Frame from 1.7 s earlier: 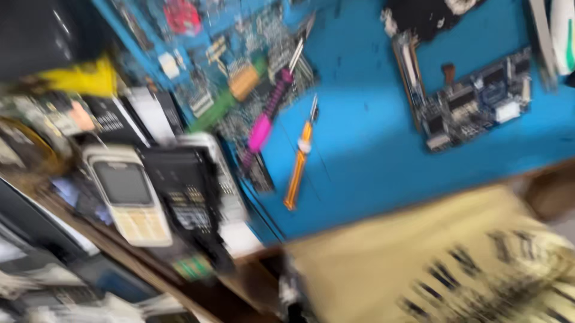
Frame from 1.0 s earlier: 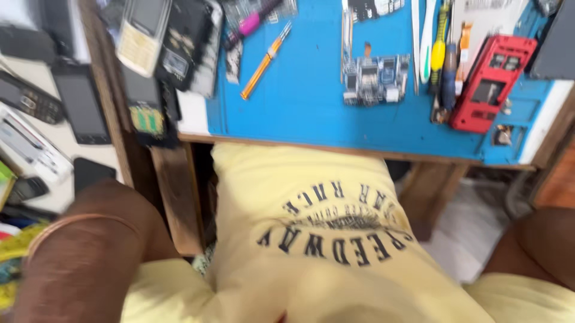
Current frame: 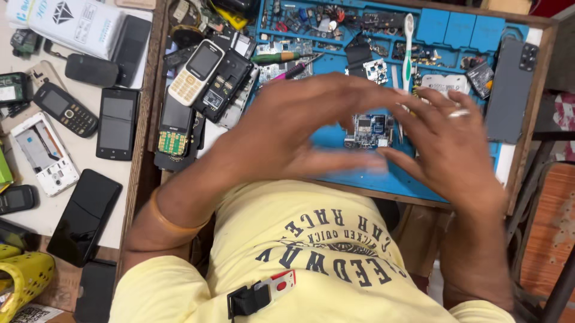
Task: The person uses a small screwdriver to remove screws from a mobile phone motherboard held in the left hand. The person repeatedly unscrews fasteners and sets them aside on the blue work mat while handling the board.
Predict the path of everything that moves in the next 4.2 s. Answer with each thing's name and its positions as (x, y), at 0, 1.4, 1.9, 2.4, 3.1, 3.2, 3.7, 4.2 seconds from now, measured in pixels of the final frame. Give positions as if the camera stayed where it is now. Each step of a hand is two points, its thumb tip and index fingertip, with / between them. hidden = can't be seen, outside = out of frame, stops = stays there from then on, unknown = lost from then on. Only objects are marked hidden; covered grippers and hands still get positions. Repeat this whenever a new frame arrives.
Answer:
blue phone motherboard: (369, 131) (318, 43) (327, 42) (329, 50) (335, 62) (335, 62) (328, 60) (335, 64)
small orange screwdriver: (287, 71) (287, 71) (318, 127) (355, 119) (405, 94) (404, 94) (394, 101) (383, 99)
left hand: (350, 157)/(364, 106) (289, 41)/(267, 7) (294, 42)/(280, 7) (310, 57)/(292, 16) (313, 62)/(308, 32) (312, 62)/(308, 32) (308, 58)/(303, 31) (314, 64)/(307, 33)
right hand: (388, 149)/(392, 105) (336, 105)/(333, 94) (324, 128)/(316, 119) (355, 120)/(359, 111) (391, 90)/(389, 78) (390, 89)/(388, 77) (380, 93)/(375, 88) (366, 94)/(363, 82)

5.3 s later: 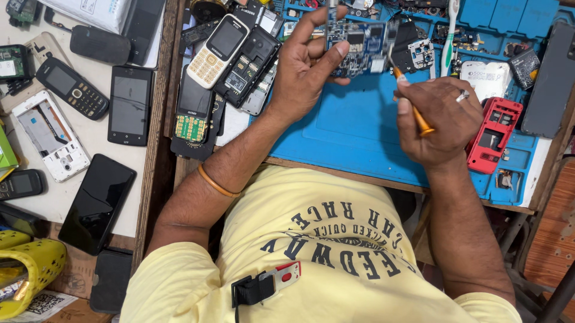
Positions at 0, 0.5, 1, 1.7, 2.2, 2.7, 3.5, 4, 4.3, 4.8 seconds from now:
blue phone motherboard: (358, 47) (370, 91) (366, 92) (363, 98) (362, 96) (363, 98) (373, 98) (363, 40) (364, 42) (367, 47)
small orange screwdriver: (410, 97) (442, 88) (414, 95) (465, 88) (484, 85) (432, 95) (452, 80) (417, 104) (381, 108) (378, 111)
left hand: (344, 49)/(340, 9) (363, 79)/(372, 43) (365, 87)/(373, 50) (366, 95)/(381, 65) (360, 81)/(370, 47) (360, 84)/(371, 51) (366, 85)/(376, 44) (338, 47)/(338, 21) (340, 52)/(327, 5) (343, 56)/(334, 8)
right hand: (407, 95)/(402, 88) (437, 92)/(434, 78) (411, 94)/(408, 84) (468, 85)/(461, 76) (486, 89)/(484, 72) (431, 99)/(428, 85) (447, 86)/(448, 71) (410, 103)/(407, 92) (375, 110)/(375, 103) (371, 112)/(371, 105)

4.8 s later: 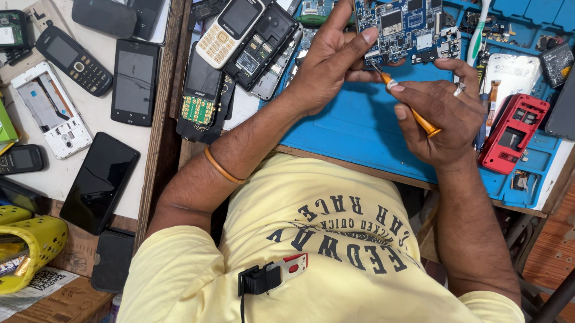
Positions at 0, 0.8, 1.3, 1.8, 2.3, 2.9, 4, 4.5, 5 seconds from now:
blue phone motherboard: (397, 29) (400, 37) (402, 49) (407, 43) (398, 30) (384, 31) (377, 30) (371, 29) (374, 32)
small orange screwdriver: (405, 100) (418, 101) (420, 99) (415, 95) (488, 62) (463, 56) (428, 79) stops
left hand: (371, 37)/outside (373, 43)/outside (375, 48)/(385, 15) (379, 39)/(389, 9) (381, 21)/outside (391, 43)/(395, 9) (389, 42)/(393, 6) (383, 35)/(386, 1) (385, 39)/(389, 4)
right hand: (396, 100)/(397, 93) (409, 98)/(407, 95) (409, 95)/(409, 93) (412, 98)/(410, 98) (480, 58)/(473, 50) (451, 64)/(453, 46) (422, 80)/(421, 67) (414, 86)/(413, 71) (418, 89)/(415, 71)

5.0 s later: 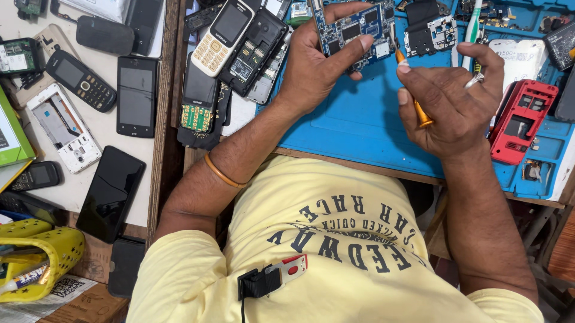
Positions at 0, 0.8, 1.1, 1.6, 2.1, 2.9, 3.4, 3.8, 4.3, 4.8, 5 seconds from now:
blue phone motherboard: (356, 36) (354, 37) (354, 38) (354, 41) (354, 42) (360, 55) stops
small orange screwdriver: (410, 81) (428, 84) (429, 82) (430, 80) (434, 83) (434, 87) (432, 89) (442, 84) (436, 87) stops
left hand: (366, 42)/(367, 8) (363, 42)/(365, 14) (363, 42)/(365, 17) (363, 44)/(366, 20) (363, 45)/(366, 22) (370, 62)/(373, 38) stops
right hand: (403, 88)/(398, 71) (422, 81)/(415, 70) (421, 85)/(415, 73) (426, 81)/(419, 70) (431, 82)/(422, 74) (431, 83)/(420, 77) (432, 84)/(422, 78) (437, 81)/(427, 75) (435, 82)/(425, 75) (433, 85)/(422, 78) (431, 85)/(421, 75)

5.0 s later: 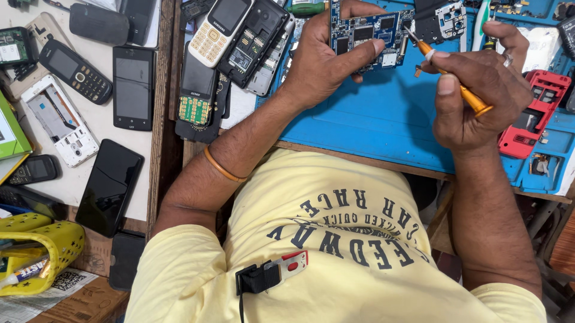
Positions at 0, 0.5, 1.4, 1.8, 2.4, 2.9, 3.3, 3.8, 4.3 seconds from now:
small orange screwdriver: (447, 73) (440, 71) (436, 72) (426, 78) (423, 82) (421, 87) (421, 86) (421, 79) (414, 126)
left hand: (378, 45)/(383, 17) (380, 47)/(385, 21) (379, 49)/(382, 23) (376, 43)/(377, 24) (376, 42)/(374, 30) (369, 24)/(373, 30) (342, 15)/(376, 15) (343, 14)/(383, 19) (342, 9)/(377, 16)
right hand: (443, 72)/(432, 61) (436, 68)/(426, 58) (433, 69)/(422, 60) (422, 74)/(412, 67) (420, 76)/(409, 73) (415, 76)/(407, 78) (416, 79)/(409, 80) (416, 75)/(408, 69) (407, 125)/(404, 121)

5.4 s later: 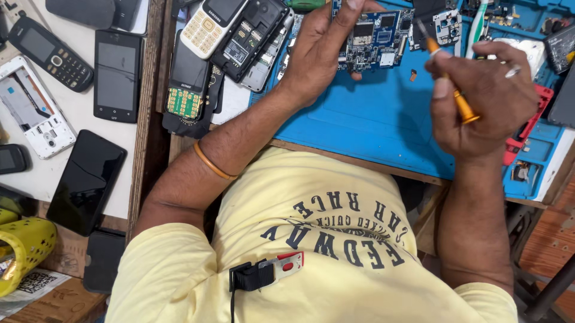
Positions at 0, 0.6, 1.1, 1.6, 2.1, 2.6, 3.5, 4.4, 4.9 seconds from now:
blue phone motherboard: (370, 39) (367, 38) (365, 37) (365, 37) (366, 34) (367, 33) (361, 62) (376, 44) (376, 45)
small orange screwdriver: (447, 74) (412, 82) (411, 83) (408, 83) (411, 84) (394, 95) (396, 106) (420, 86) (414, 92)
left hand: (350, 6)/(382, 16) (346, 7)/(381, 13) (342, 6)/(379, 8) (342, 7)/(380, 5) (340, 8)/(371, 3) (343, 11)/(370, 3) (384, 68)/(391, 44) (356, 26)/(378, 28) (357, 28)/(378, 28)
right hand: (445, 79)/(428, 61) (411, 82)/(404, 73) (410, 80)/(404, 68) (406, 83)/(399, 71) (406, 83)/(397, 74) (391, 93)/(382, 87) (388, 92)/(385, 97) (415, 80)/(408, 77) (408, 85)/(400, 81)

